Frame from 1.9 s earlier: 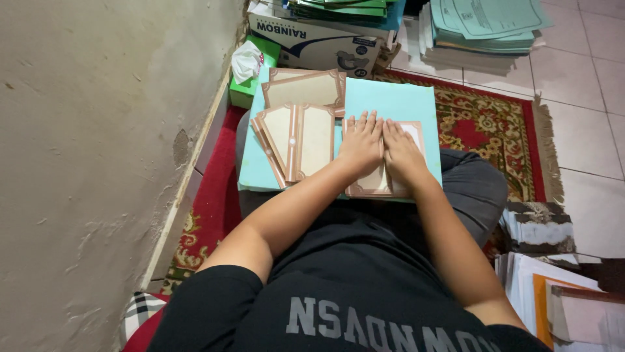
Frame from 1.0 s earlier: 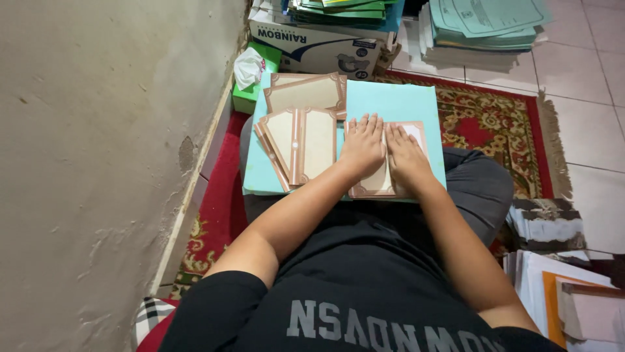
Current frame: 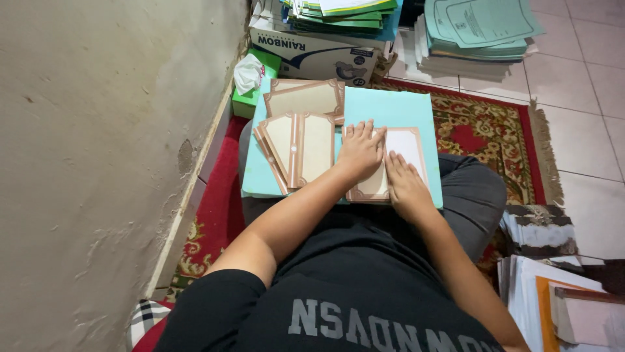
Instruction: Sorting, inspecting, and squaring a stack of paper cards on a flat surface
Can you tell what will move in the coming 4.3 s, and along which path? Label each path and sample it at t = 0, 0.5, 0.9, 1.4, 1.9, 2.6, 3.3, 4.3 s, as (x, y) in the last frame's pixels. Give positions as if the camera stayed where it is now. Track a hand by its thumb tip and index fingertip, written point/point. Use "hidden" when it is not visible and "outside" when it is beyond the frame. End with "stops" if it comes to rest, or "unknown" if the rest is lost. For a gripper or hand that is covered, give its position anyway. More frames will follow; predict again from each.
brown-bordered cream folding card: (367, 166) (367, 165) (366, 166) (366, 166) (366, 167) (365, 162) (367, 158) (316, 152)
left hand: (379, 148)/(385, 129) (378, 148)/(384, 128) (377, 147)/(383, 128) (377, 146)/(377, 127) (376, 150)/(376, 127) (385, 200)/(392, 185) (373, 195)/(397, 177) (392, 249)/(395, 244)
right hand: (392, 187)/(386, 157) (392, 172)/(385, 145) (391, 198)/(385, 169) (387, 159)/(381, 134) (390, 184)/(384, 154) (408, 152)/(401, 142) (407, 151)/(402, 140) (405, 152)/(397, 144)

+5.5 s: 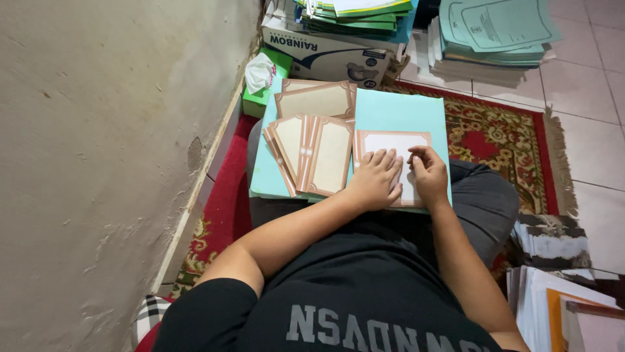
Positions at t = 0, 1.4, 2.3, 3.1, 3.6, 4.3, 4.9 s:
brown-bordered cream folding card: (393, 168) (396, 168) (394, 167) (384, 166) (386, 169) (400, 162) (415, 153)
right hand: (416, 157)/(409, 150) (420, 165)/(434, 162) (426, 170)/(439, 158) (439, 164)/(436, 149) (437, 162)/(428, 157) (440, 162)/(424, 165) (440, 164)/(418, 164)

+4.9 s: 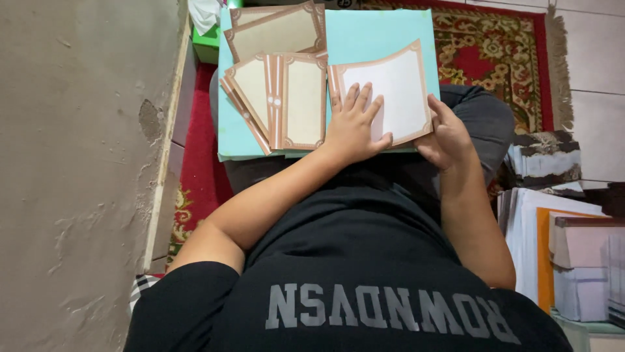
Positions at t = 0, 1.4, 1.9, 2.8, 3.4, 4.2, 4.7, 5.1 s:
brown-bordered cream folding card: (381, 102) (358, 103) (353, 112) stops
left hand: (389, 137)/(381, 100) (389, 110)/(397, 88) (374, 103)/(369, 78) (369, 107)/(374, 66) (370, 101)/(355, 72) stops
right hand: (428, 94)/(403, 97) (369, 151)/(369, 109) (382, 136)/(380, 106) (384, 48)/(365, 27) (371, 98)/(373, 69) (371, 99)/(376, 70) (370, 91)/(373, 63) (375, 120)/(378, 91)

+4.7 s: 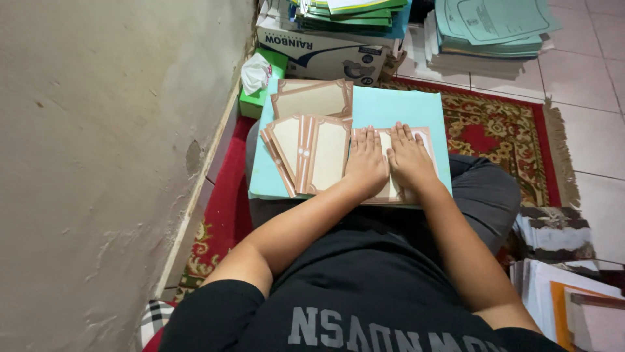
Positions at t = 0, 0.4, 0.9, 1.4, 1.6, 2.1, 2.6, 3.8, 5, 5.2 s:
brown-bordered cream folding card: (376, 166) (373, 168) (373, 166) (375, 165) (376, 165) (377, 162) (377, 136) (320, 150) stops
brown-bordered cream folding card: (422, 142) (422, 142) (422, 142) (422, 142) (422, 142) (422, 142) (422, 142) (422, 142) (400, 161) (401, 163)
left hand: (384, 159)/(376, 134) (384, 159)/(376, 135) (383, 160)/(377, 134) (382, 159)/(382, 135) (392, 163)/(398, 142) (396, 166)/(409, 141) (400, 226)/(405, 222) (416, 186)/(418, 176) (404, 191)/(401, 163) (405, 191)/(400, 162)
right hand: (388, 151)/(392, 129) (392, 176)/(395, 153) (389, 172)/(389, 148) (471, 224)/(488, 223) (455, 198)/(452, 194) (409, 181)/(406, 169) (392, 163)/(395, 174) (427, 165)/(414, 164) (436, 171)/(434, 162) (440, 168)/(435, 158)

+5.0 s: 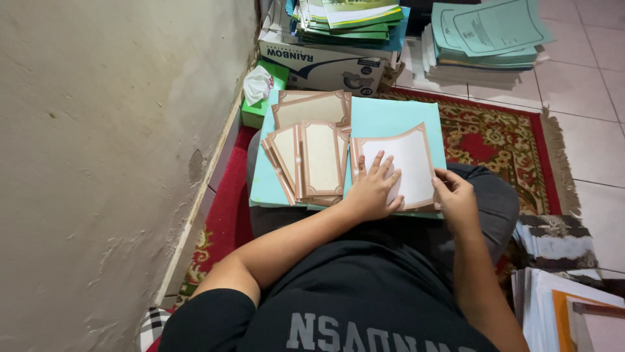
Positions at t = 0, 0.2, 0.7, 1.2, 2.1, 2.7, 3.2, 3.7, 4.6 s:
brown-bordered cream folding card: (394, 170) (395, 172) (394, 170) (394, 171) (392, 166) (378, 167) (373, 175) (371, 174) (376, 176)
left hand: (402, 199)/(399, 172) (403, 200)/(398, 171) (402, 200)/(398, 171) (402, 198)/(396, 172) (400, 197)/(399, 171) (406, 178)/(421, 159) (391, 169)/(394, 149) (390, 164)/(386, 143) (386, 165)/(383, 143)
right hand: (434, 180)/(431, 171) (437, 177)/(432, 168) (432, 174)/(419, 169) (432, 174)/(419, 170) (405, 183)/(399, 171) (380, 200)/(380, 180) (398, 200)/(391, 174) (400, 189)/(393, 164) (394, 167)/(384, 144)

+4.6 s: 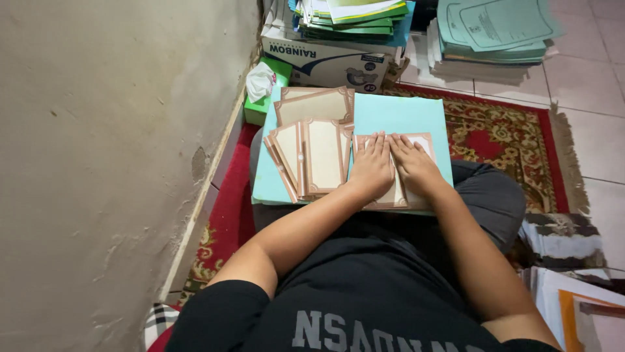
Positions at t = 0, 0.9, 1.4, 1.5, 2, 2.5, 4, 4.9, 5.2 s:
brown-bordered cream folding card: (379, 172) (377, 173) (378, 173) (379, 173) (379, 174) (382, 172) (381, 174) (379, 163) (341, 155)
left hand: (389, 161)/(387, 139) (389, 162)/(389, 139) (390, 163)/(388, 139) (390, 164)/(389, 139) (396, 157)/(395, 135) (393, 168)/(388, 143) (398, 147)/(394, 126) (401, 192)/(414, 190) (365, 197)/(376, 192)
right hand: (398, 163)/(388, 140) (401, 173)/(394, 147) (401, 162)/(395, 137) (402, 162)/(396, 138) (407, 207)/(402, 175) (401, 157)/(395, 134) (401, 166)/(399, 143) (417, 158)/(409, 135) (415, 160)/(407, 138)

